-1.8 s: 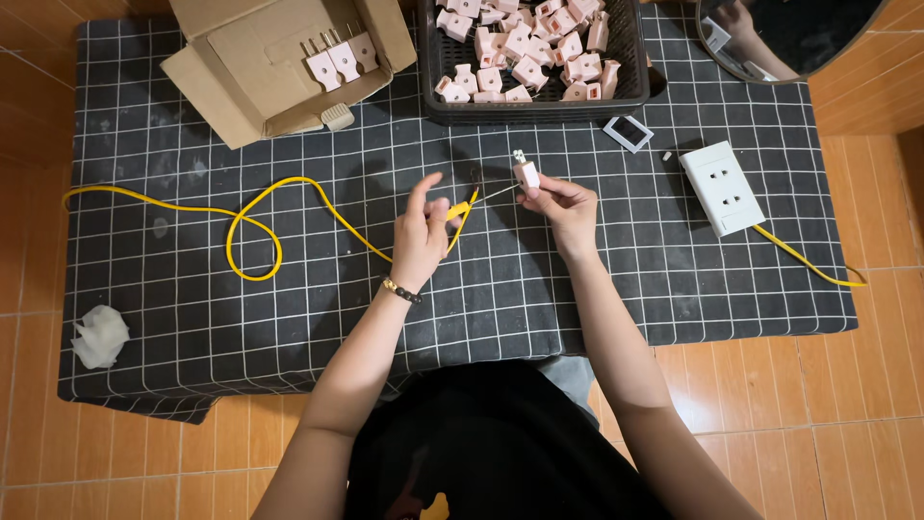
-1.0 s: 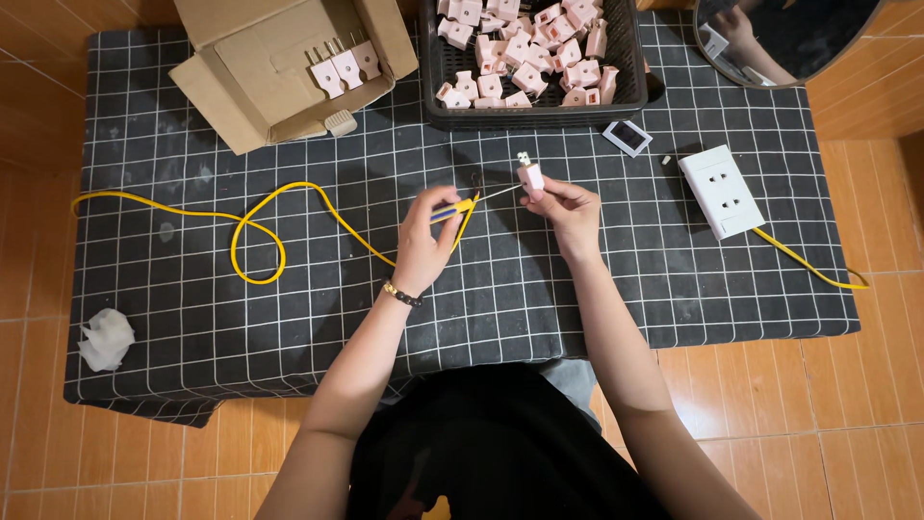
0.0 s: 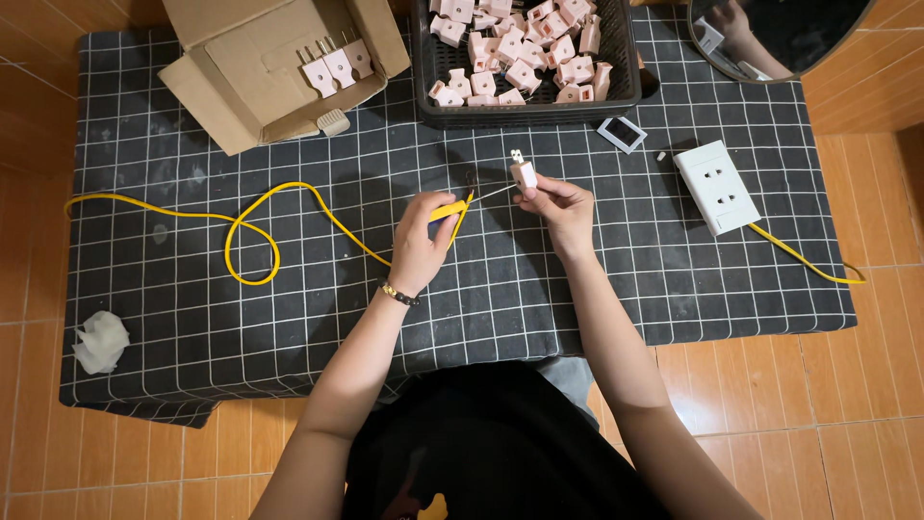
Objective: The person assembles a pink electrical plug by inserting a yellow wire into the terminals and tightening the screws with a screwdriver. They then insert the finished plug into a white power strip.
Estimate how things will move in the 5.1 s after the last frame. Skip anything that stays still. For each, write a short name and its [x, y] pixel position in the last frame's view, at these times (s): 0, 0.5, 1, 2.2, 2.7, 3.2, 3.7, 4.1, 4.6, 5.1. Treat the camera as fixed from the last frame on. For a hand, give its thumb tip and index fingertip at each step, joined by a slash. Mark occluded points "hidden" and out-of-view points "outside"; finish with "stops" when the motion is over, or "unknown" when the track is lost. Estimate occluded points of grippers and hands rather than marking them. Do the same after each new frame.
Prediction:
yellow and blue screwdriver: [465, 205] [464, 205] [469, 212] [477, 222] [529, 298] [510, 303] [502, 300] [500, 301] [502, 301] [510, 305]
pink electrical plug: [523, 173] [520, 176] [525, 178] [521, 181] [556, 160] [440, 137] hidden hidden hidden hidden
left hand: [455, 213]/[448, 191] [454, 212]/[447, 199] [461, 223]/[471, 205] [474, 228]/[490, 217] [525, 304]/[533, 308] [522, 319]/[524, 326] [510, 317]/[505, 334] stops
right hand: [525, 188]/[532, 172] [519, 193]/[527, 175] [523, 196]/[533, 175] [520, 194]/[526, 168] [550, 164]/[543, 144] [413, 147]/[416, 121] [292, 88]/[280, 73] [270, 74]/[285, 67] [276, 61]/[260, 38] [310, 90]/[266, 84]

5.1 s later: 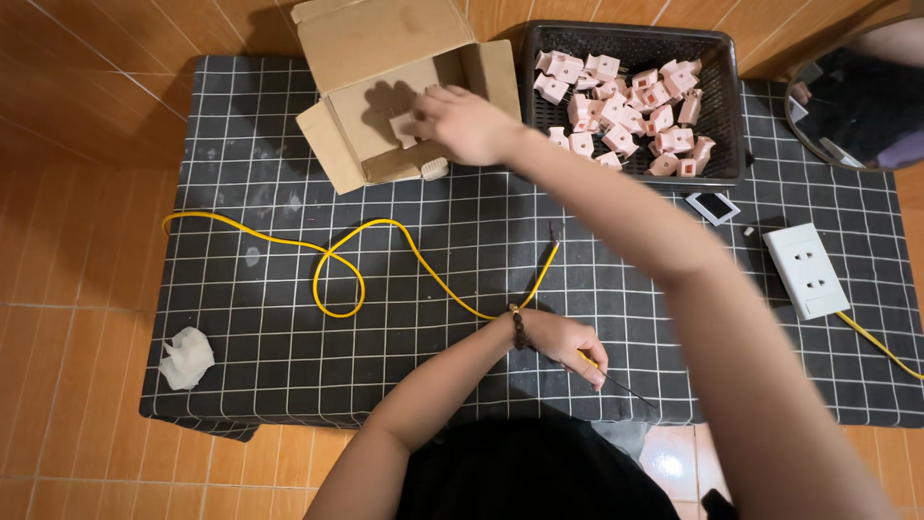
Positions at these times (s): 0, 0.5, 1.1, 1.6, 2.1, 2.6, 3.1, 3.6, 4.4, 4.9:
yellow and blue screwdriver: [601, 370] [600, 371] [596, 373] [593, 354] [557, 238] [563, 243] [582, 257] [577, 256] [560, 251] [559, 250]
pink electrical plug: hidden hidden hidden [721, 165] [638, 230] [636, 224] [647, 230] [635, 233] [620, 240] [620, 241]
left hand: [609, 387]/[598, 398] [603, 384]/[591, 394] [598, 388]/[586, 395] [596, 368]/[595, 369] [566, 248]/[561, 238] [555, 253]/[559, 230] [572, 266]/[579, 250] [564, 261]/[575, 253] [549, 245]/[556, 242] [548, 246]/[556, 241]
right hand: [429, 136]/[389, 127] [587, 71]/[577, 53] [576, 61]/[566, 66] [719, 149]/[708, 142] [658, 232]/[627, 208] [641, 237]/[631, 199] [629, 237]/[630, 213] [649, 232]/[619, 210] [620, 252]/[622, 225] [615, 255]/[624, 226]

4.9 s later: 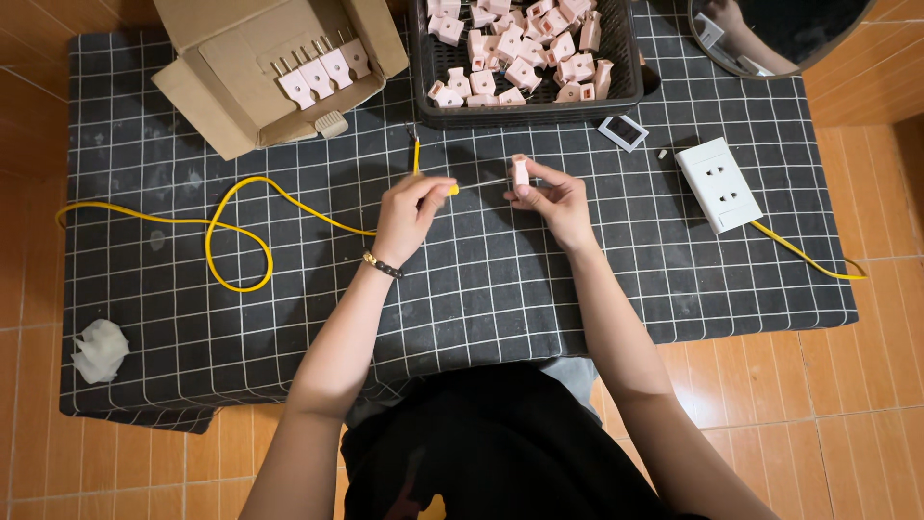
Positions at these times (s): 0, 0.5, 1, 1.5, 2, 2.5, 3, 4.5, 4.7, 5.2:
left hand: [446, 185]/[454, 180] [446, 191]/[459, 191] [430, 179]/[444, 182] [435, 172]/[449, 187] [455, 190]/[450, 151] [433, 172]/[447, 187] [454, 194]/[454, 161] [438, 177]/[453, 186] [452, 195]/[458, 170] [437, 173]/[449, 183]

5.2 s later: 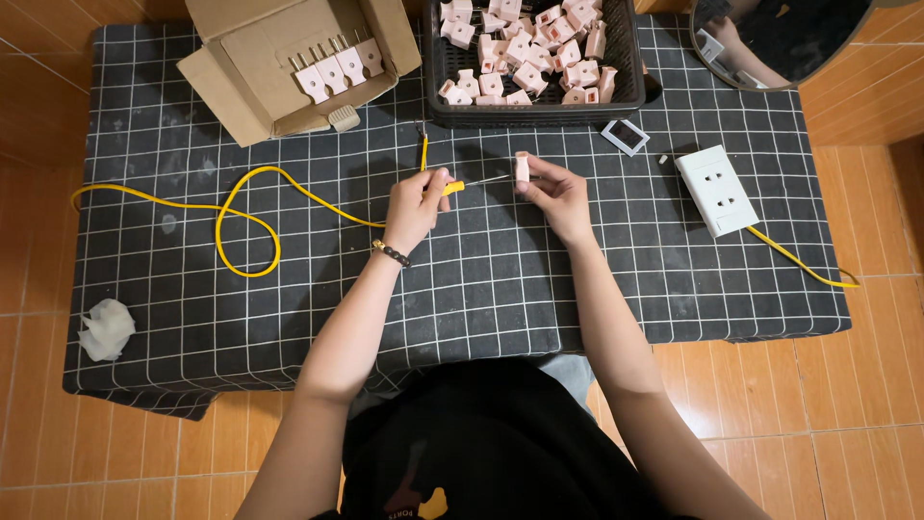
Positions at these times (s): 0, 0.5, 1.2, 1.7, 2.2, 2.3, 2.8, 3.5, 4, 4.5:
yellow and blue screwdriver: [463, 185] [463, 191] [454, 183] [457, 187] [462, 188] [463, 187] [477, 187] [468, 192] [468, 192] [485, 210]
pink electrical plug: [521, 168] [528, 165] [541, 175] [545, 172] [551, 164] stops
left hand: [447, 164]/[458, 175] [471, 186]/[467, 184] [458, 175]/[454, 179] [463, 178]/[457, 179] [465, 185]/[462, 184] [465, 184]/[462, 184] [477, 192]/[479, 163] [478, 187]/[471, 191] [478, 188]/[469, 194] [481, 210]/[493, 190]
right hand: [509, 181]/[522, 145] [507, 177]/[527, 146] [535, 167]/[546, 149] [545, 167]/[563, 150] [557, 166]/[560, 159] [556, 163]/[561, 157] [504, 189]/[513, 181] [482, 212]/[478, 204] [463, 221]/[465, 216] [484, 199]/[485, 195]

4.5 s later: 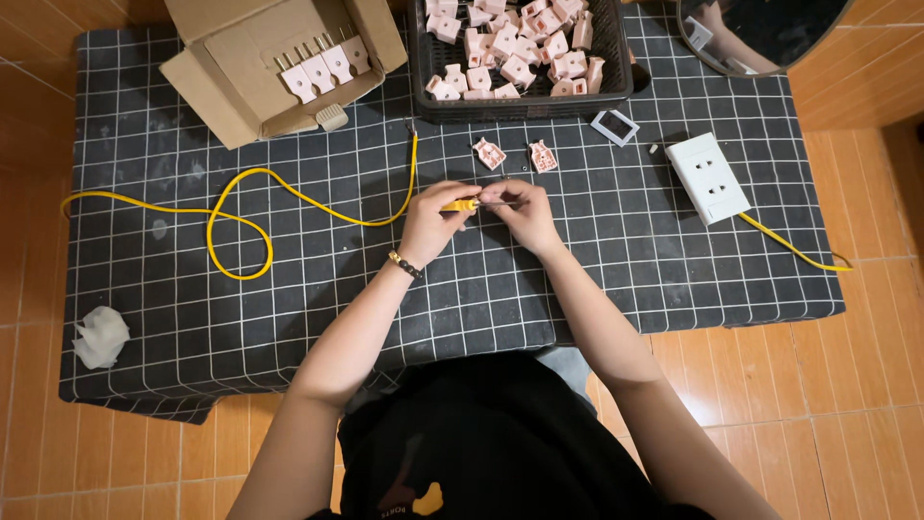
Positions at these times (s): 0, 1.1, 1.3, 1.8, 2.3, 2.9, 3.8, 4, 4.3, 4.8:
yellow and blue screwdriver: [475, 205] [462, 185] stops
small metal plug pin: [482, 198] [523, 178] stops
left hand: [471, 206]/[482, 185] [458, 191]/[464, 177] [454, 190]/[462, 176] [453, 190]/[462, 177] [454, 191]/[461, 177] [452, 192]/[462, 174] [458, 189]/[461, 175] [445, 181]/[456, 177] [454, 186]/[464, 174] [447, 176]/[457, 180]
right hand: [474, 194]/[474, 190] [530, 158]/[524, 150] [531, 158]/[525, 149] [526, 162]/[521, 154] [525, 162]/[521, 156] [517, 164]/[517, 159] [519, 160]/[518, 154] stops

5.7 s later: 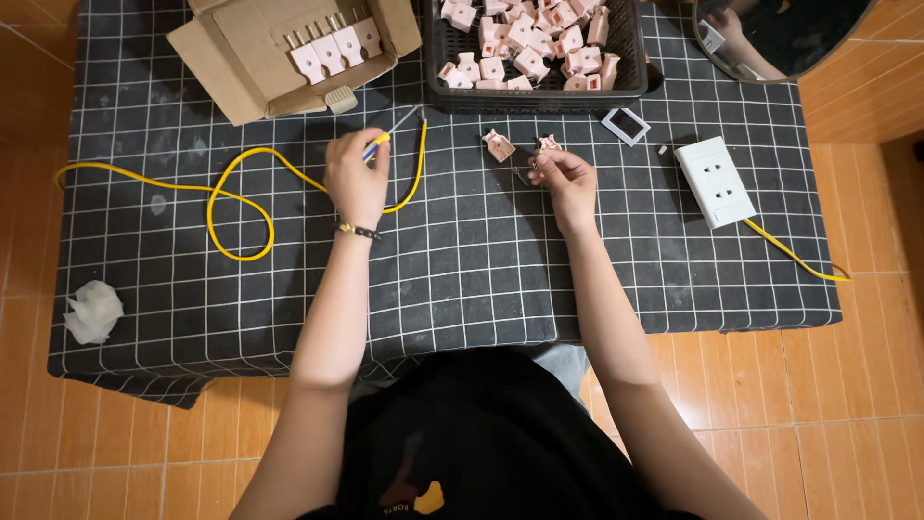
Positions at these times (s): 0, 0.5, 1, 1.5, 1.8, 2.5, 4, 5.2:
yellow and blue screwdriver: [387, 136] [384, 149] [384, 149] [384, 149] [384, 149] [384, 149] [451, 172] [467, 177]
yellow wire: [215, 189] [216, 189] [226, 189] [233, 189] stops
left hand: [387, 137]/[381, 125] [429, 160]/[429, 140] [466, 186]/[477, 151] [482, 199]/[508, 176] [483, 201]/[509, 182] [477, 197]/[502, 178] [454, 170]/[439, 164] [456, 182]/[464, 172]
right hand: [536, 148]/[534, 143] [535, 148]/[534, 144] [534, 150]/[535, 150] [524, 156]/[522, 153] [524, 157]/[523, 154] [524, 158]/[518, 156] [538, 150]/[532, 148] [530, 156]/[526, 157]

